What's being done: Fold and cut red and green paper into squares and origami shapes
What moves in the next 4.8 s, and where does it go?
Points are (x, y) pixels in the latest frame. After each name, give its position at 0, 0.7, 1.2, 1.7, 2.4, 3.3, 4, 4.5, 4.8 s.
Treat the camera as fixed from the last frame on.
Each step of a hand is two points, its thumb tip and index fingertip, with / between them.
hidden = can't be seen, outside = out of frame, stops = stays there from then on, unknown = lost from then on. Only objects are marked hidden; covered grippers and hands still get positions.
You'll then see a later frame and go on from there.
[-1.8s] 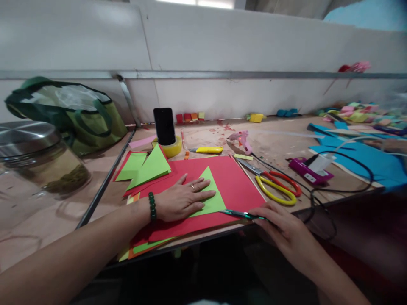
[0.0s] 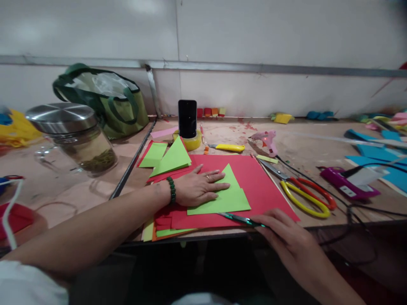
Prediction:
green-handled scissors: (242, 220) (226, 224) (213, 223) (295, 183) hidden (289, 192) stops
folded green paper square: (227, 195) (227, 195) (227, 195) (227, 195) (227, 195) (227, 195) (227, 195) (221, 187) (220, 171)
green paper strip: (242, 197) (242, 197) (242, 197) (241, 195) (208, 165) hidden hidden (153, 155) (153, 155)
left hand: (219, 196)/(231, 187) (220, 197)/(231, 186) (219, 196)/(231, 186) (220, 212)/(221, 180) (217, 173)/(217, 163) unknown
right hand: (264, 227)/(252, 221) (249, 227)/(237, 221) (238, 225)/(226, 221) (301, 196)/(296, 184) unknown

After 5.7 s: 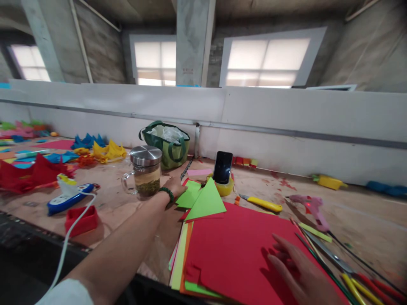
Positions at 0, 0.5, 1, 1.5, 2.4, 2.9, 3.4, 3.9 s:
folded green paper square: (207, 202) (209, 203) (236, 227) (262, 260) (269, 260) (251, 245) (247, 243) (240, 238)
right hand: (272, 254)/(269, 240) (273, 254)/(270, 239) (282, 254)/(283, 232) (275, 275)/(271, 281) (302, 292)/(285, 271) (274, 251)/(278, 224) (267, 258)/(269, 245) (266, 241)/(268, 236)

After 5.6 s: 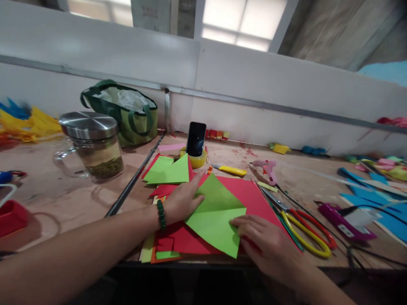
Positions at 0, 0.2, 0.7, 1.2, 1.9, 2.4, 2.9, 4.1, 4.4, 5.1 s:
folded green paper square: (217, 215) (219, 215) (229, 212) (227, 211) (227, 209) (223, 209) (222, 206) (226, 198) (228, 200) (232, 203)
right hand: (245, 233)/(238, 239) (243, 233)/(239, 240) (258, 234)/(252, 227) (246, 213)/(245, 199) (233, 207)/(245, 206) (234, 208)/(245, 213) (237, 203)/(243, 205) (258, 195)/(256, 197) (258, 195)/(257, 194) (258, 196)/(260, 194)

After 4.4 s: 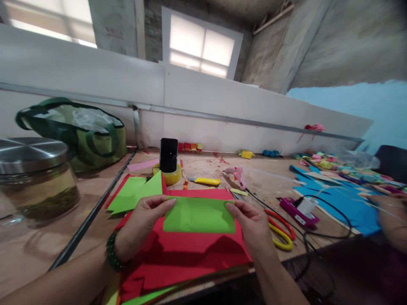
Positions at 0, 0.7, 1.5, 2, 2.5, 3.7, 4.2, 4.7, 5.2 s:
folded green paper square: (199, 215) (203, 217) (196, 233) (201, 233) (191, 233) (196, 238) (196, 237) stops
left hand: (178, 200)/(178, 207) (180, 201)/(170, 216) (172, 224)/(176, 218) (194, 263)/(194, 241) (189, 291)/(193, 251) (188, 297)/(190, 260) (189, 301)/(198, 242) outside/(198, 256) outside/(169, 261)
right hand: (225, 205)/(225, 203) (227, 205)/(229, 202) (210, 221)/(212, 215) (212, 224)/(206, 212) (206, 245)/(190, 261) unknown

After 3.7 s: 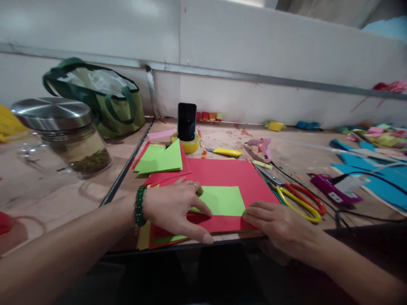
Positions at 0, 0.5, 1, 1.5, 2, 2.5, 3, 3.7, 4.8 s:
folded green paper square: (219, 201) (219, 200) (217, 199) (215, 199) (214, 198) (214, 199) (216, 201) (205, 197) (219, 217)
left hand: (212, 245)/(212, 218) (213, 249)/(220, 205) (209, 269)/(219, 216) (180, 274)/(192, 216) (198, 258)/(196, 213) (206, 268)/(201, 216) (191, 243)/(188, 215) (199, 221)/(219, 206) (182, 225)/(208, 218)

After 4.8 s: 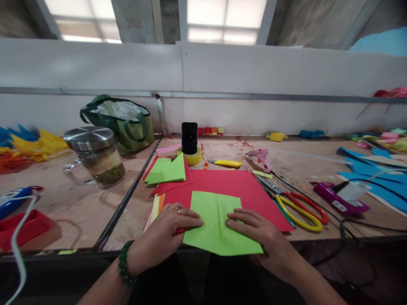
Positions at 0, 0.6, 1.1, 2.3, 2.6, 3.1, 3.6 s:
folded green paper square: (218, 223) (217, 205) (218, 209) (225, 201) (225, 202) (224, 203) (222, 205)
left hand: (184, 229)/(207, 222) (198, 205)/(194, 209) (198, 209)/(191, 214) (205, 189)/(200, 190) (206, 190)/(201, 189) (206, 191)/(201, 191) (204, 195)/(198, 195)
right hand: (249, 238)/(225, 222) (235, 208)/(234, 208) unknown

